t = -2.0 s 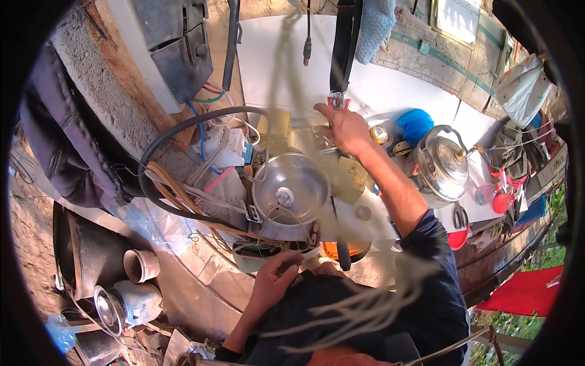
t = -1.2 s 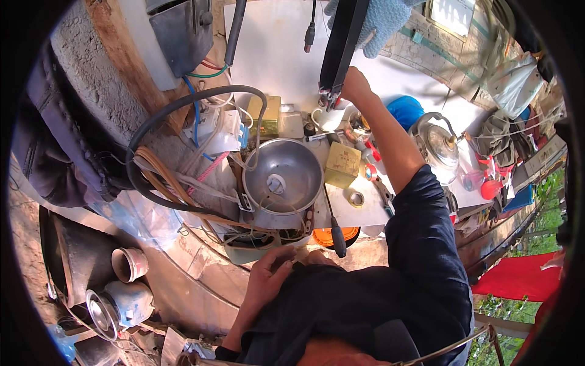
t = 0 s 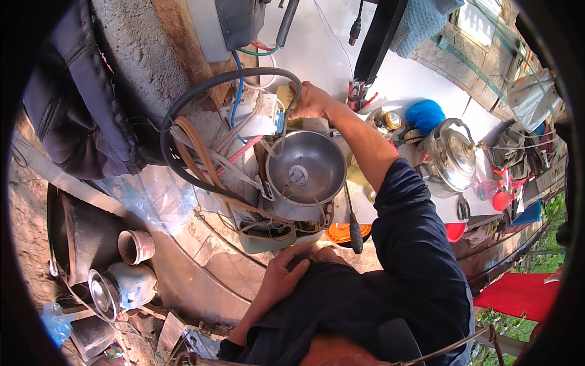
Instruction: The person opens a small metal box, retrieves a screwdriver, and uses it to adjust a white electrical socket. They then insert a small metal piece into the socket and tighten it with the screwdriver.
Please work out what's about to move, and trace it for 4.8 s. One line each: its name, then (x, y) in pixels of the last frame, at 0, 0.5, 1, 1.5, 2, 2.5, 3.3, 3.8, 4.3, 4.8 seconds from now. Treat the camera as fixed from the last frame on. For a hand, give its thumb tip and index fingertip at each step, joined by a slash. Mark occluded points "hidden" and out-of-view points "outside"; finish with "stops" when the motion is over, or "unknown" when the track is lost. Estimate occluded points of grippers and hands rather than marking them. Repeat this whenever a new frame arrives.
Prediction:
gold square tin box: (287, 101) (370, 216) (361, 276) (362, 279) (360, 282) (361, 288) (365, 274) (373, 285) (378, 278) (394, 265)
gold square tin lid: (287, 93) (394, 215) (381, 274) (385, 276) (382, 276) (378, 283) (394, 270) (406, 275) (426, 254) (439, 242)
left hand: (306, 262)/(308, 247) (342, 276)/(323, 219) (365, 286)/(373, 250) (364, 289)/(378, 253) (360, 293)/(376, 254) (356, 291)/(376, 262) (369, 290)/(381, 250) (369, 301)/(385, 259) (369, 301)/(387, 252) (389, 285)/(401, 243)
right hand: (288, 120)/(291, 90) (390, 245)/(396, 188) (382, 290)/(387, 248) (386, 291)/(391, 250) (384, 293)/(384, 251) (375, 300)/(380, 264) (379, 292)/(390, 248) (396, 297)/(396, 261) (448, 238)/(405, 239) (460, 228)/(429, 218)

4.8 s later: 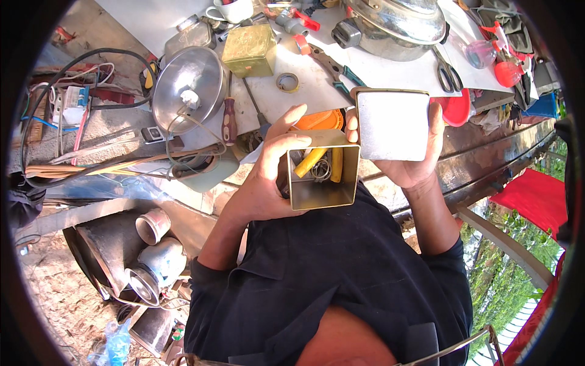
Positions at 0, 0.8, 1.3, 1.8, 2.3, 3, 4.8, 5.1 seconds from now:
gold square tin box: (323, 172) (321, 149) (330, 173) (326, 172) (325, 170) (313, 169) (258, 168) (265, 167)
gold square tin lid: (392, 124) (379, 96) (388, 126) (419, 82) stops
long black-handled screwdriver: (261, 120) (261, 120) (261, 120) (261, 120) (261, 120) (261, 120) (371, 176) (310, 215)
left hand: (323, 203)/(308, 138) (325, 184)/(298, 112) (328, 205)/(306, 142) (325, 203)/(303, 140) (327, 203)/(297, 136) (323, 199)/(301, 139) (270, 197)/(225, 146) (275, 195)/(233, 144)
right hand: (436, 99)/(367, 88) (419, 72)/(355, 71) (428, 105)/(367, 98) (437, 83)/(421, 74) (420, 91)/(412, 91) (341, 220)/(331, 193) (439, 208)/(427, 139) (317, 241)/(325, 198)

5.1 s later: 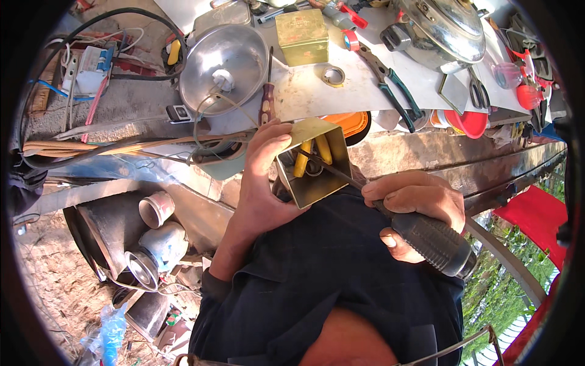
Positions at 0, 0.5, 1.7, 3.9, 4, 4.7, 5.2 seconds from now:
gold square tin box: (314, 162) (325, 169) (325, 177) (320, 92) stops
long black-handled screwdriver: (398, 222) (415, 247) (435, 215) (384, 146) (383, 145) (420, 148) (416, 164)
round white socket with wire: (223, 81) (223, 81) (223, 81) (223, 81) (223, 81) (225, 77) (243, 131)
left hand: (315, 192)/(286, 134) (322, 196)/(297, 139) (327, 212)/(296, 143) (341, 146)/(341, 141) (341, 141)/(341, 136) (231, 87)/(215, 70) (257, 152)/(224, 100)
right hand: (378, 245)/(396, 204) (377, 260)/(399, 227) (406, 233)/(423, 193) (352, 155)/(363, 143) (353, 152)/(362, 139) (385, 157)/(390, 144) (367, 168)/(376, 151)

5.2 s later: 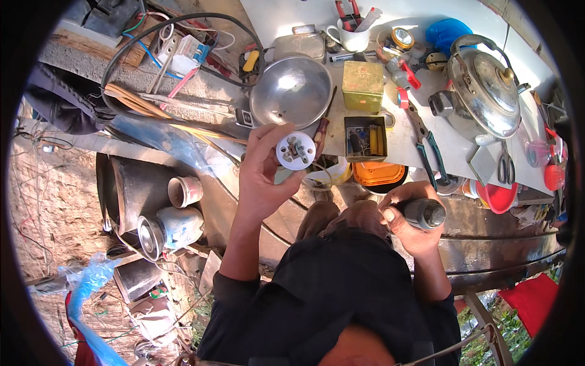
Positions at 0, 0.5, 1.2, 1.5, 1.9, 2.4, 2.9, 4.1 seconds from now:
long black-handled screwdriver: (419, 213) (337, 211) (280, 227) (283, 231) (310, 204) (308, 206) (312, 202) (283, 217)
round white socket with wire: (295, 151) (286, 190) (267, 196) (271, 201) (271, 199) (278, 201) (271, 212) (267, 235)
small metal screw: hidden (301, 194) hidden hidden hidden hidden hidden (266, 227)
left hand: (300, 171)/(288, 122) (298, 206)/(284, 167) (280, 210)/(269, 180) (284, 217)/(274, 186) (278, 219)/(273, 184) (268, 203)/(276, 190) (262, 215)/(268, 203) (260, 238)/(249, 230)
right hand: (382, 210)/(394, 198) (301, 200)/(311, 191) (265, 214)/(264, 201) (270, 219)/(270, 202) (285, 207)/(295, 185) (284, 209)/(291, 191) (288, 214)/(289, 200) (267, 232)/(268, 214)

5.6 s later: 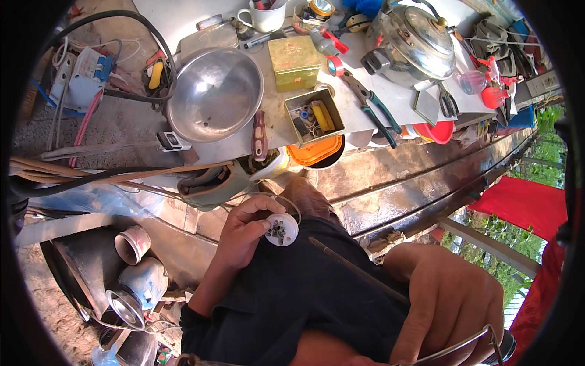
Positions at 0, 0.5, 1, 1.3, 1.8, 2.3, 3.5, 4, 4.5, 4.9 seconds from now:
long black-handled screwdriver: (393, 292) (397, 191) (390, 183) (422, 128) (372, 143) (369, 158) (362, 155) (364, 158) (374, 157) (387, 151)
round white socket with wire: (281, 230) (308, 210) (303, 221) (290, 219) stops
left hand: (266, 227)/(279, 212) (300, 206)/(311, 194) (304, 206)/(308, 206) (291, 204)/(295, 206) (286, 201)/(289, 204) (287, 203)/(291, 206) (288, 200)/(291, 200) stops
right hand: (463, 363)/(455, 360) (364, 199)/(378, 185) (352, 209)/(359, 170) (432, 151)/(432, 119) (342, 160)/(361, 132) (337, 173)/(359, 141) (330, 167)/(349, 136) (334, 159)/(354, 134) (342, 165)/(363, 136) (356, 164)/(379, 139)

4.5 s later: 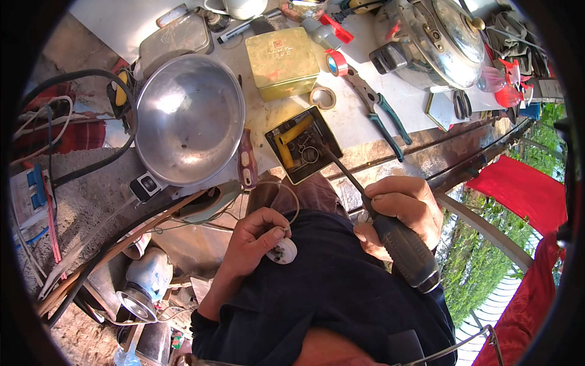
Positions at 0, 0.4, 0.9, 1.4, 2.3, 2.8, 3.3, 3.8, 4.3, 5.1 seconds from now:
long black-handled screwdriver: (384, 224) (400, 218) (397, 212) (392, 201) (381, 202) (372, 219) (389, 222) (390, 211) (382, 234) (401, 216)
right hand: (346, 226)/(374, 199) (362, 231)/(392, 198) (358, 222)/(388, 189) (348, 215)/(380, 177) (338, 205)/(367, 175) (330, 231)/(355, 196) (347, 237)/(374, 202) (344, 215)/(375, 185) (338, 223)/(361, 202) (356, 222)/(382, 193)

